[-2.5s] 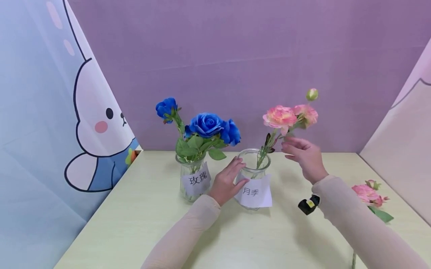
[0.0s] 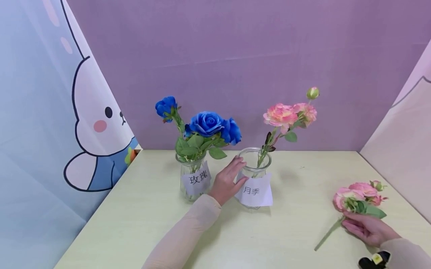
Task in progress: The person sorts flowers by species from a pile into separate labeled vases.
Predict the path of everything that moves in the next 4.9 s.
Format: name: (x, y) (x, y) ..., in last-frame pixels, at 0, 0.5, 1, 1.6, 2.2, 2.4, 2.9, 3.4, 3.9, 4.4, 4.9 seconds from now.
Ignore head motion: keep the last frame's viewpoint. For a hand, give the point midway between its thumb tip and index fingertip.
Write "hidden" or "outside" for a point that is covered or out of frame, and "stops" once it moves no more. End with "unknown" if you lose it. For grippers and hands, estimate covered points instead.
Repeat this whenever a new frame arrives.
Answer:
pink rose sprig with bud: hidden hidden (362, 199) (365, 196) (367, 192) (370, 190) (376, 189) (377, 188) (371, 187) (375, 188) (381, 189)

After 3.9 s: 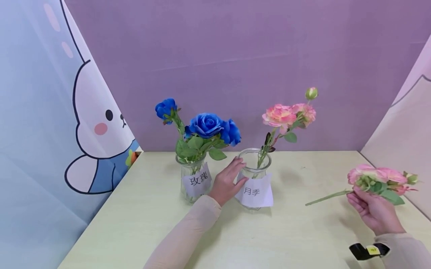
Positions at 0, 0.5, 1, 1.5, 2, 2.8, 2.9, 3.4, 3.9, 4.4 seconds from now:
pink rose sprig with bud: (369, 186) (373, 187) (379, 187) (383, 184) (378, 179) (361, 172) (358, 170) (348, 165) (344, 152) (335, 145)
right hand: (355, 188) (357, 188) (361, 185) (365, 178) (360, 174) (343, 167) (340, 165) (328, 161) (319, 154) (307, 150)

